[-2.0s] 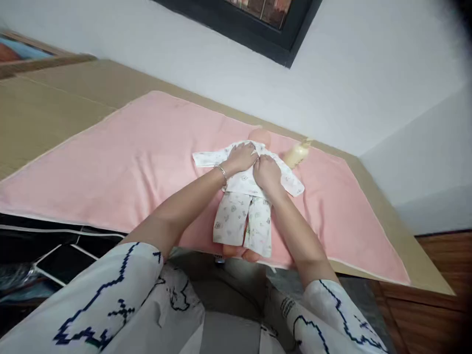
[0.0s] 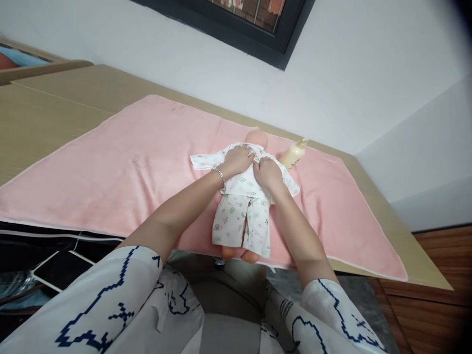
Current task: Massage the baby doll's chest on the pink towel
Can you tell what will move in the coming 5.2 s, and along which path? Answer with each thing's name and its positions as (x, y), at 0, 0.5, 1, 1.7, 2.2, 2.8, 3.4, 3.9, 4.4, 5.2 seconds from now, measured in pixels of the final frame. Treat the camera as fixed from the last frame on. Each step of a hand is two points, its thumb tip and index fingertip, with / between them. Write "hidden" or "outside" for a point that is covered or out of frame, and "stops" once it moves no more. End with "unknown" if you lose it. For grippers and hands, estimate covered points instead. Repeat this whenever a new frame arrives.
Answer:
right hand: (255, 160)/(258, 163) (259, 155)/(259, 158) (258, 155)/(261, 159) (260, 154)/(259, 157) (260, 155)/(258, 155) (260, 155)/(260, 153) (261, 157)/(258, 158) (261, 160)/(256, 158) (264, 156)/(259, 158) (259, 155)/(260, 148)

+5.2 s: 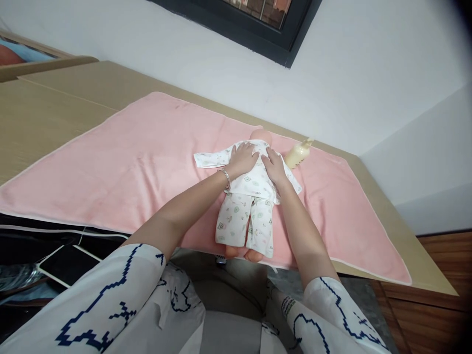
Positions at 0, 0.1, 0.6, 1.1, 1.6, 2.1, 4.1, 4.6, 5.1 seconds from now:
left hand: (257, 153)/(256, 147) (256, 152)/(255, 147) (255, 153)/(254, 154) (256, 154)/(256, 146) (258, 156)/(256, 150) (274, 133)/(291, 143) (277, 142)/(280, 127) (256, 149)/(259, 144) (249, 154)/(254, 148)
right hand: (262, 154)/(263, 148) (263, 154)/(264, 147) (267, 153)/(267, 143) (266, 156)/(263, 146) (296, 154)/(300, 140) (312, 152)/(325, 135) (285, 154)/(284, 132) (256, 149)/(257, 141) (256, 159)/(259, 151)

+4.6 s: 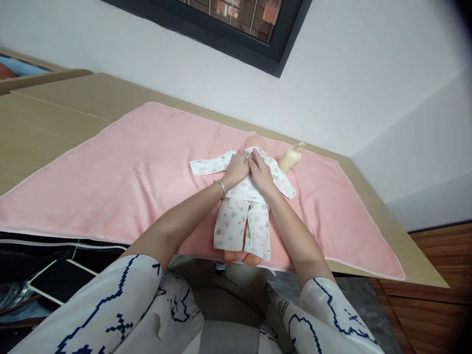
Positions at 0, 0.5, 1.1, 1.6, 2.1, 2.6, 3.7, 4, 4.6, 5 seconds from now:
left hand: (251, 154)/(253, 149) (244, 159)/(249, 153) (245, 160)/(249, 157) (249, 156)/(250, 154) (250, 164)/(251, 165) (250, 158)/(245, 162) (250, 158)/(249, 151) stops
right hand: (251, 154)/(251, 146) (251, 164)/(254, 156) (254, 162)/(251, 156) (258, 163)/(257, 164) (260, 160)/(259, 157) (258, 161)/(255, 165) (259, 159)/(261, 153) (259, 159)/(260, 153) (257, 162)/(256, 166) (256, 163)/(253, 156)

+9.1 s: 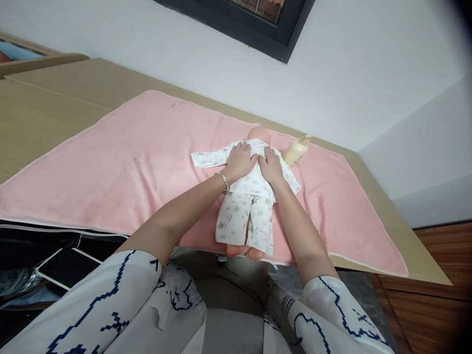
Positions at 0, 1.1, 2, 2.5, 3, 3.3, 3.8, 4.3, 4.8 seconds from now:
left hand: (255, 154)/(250, 147) (254, 154)/(251, 149) (254, 155)/(252, 154) (256, 155)/(253, 155) (254, 156)/(252, 147) (257, 157)/(256, 154) (255, 157)/(252, 162) (254, 154)/(252, 146) (254, 155)/(253, 145)
right hand: (260, 156)/(264, 147) (259, 156)/(263, 147) (260, 156)/(259, 150) (260, 156)/(259, 150) (259, 158)/(255, 160) (261, 156)/(260, 151) (261, 155)/(257, 153) (261, 159)/(258, 162) (261, 156)/(260, 148)

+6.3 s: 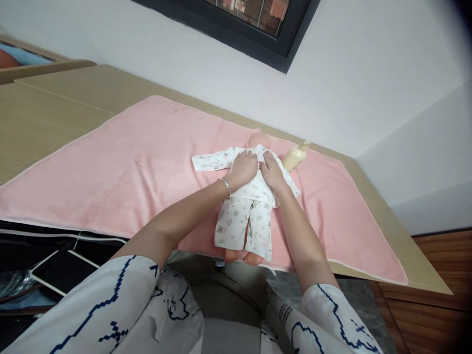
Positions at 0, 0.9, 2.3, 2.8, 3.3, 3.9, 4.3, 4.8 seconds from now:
right hand: (260, 161)/(261, 151) (262, 159)/(257, 160) (266, 161)/(265, 158) (263, 162)/(260, 161) (261, 164)/(257, 167) (262, 161)/(260, 153) stops

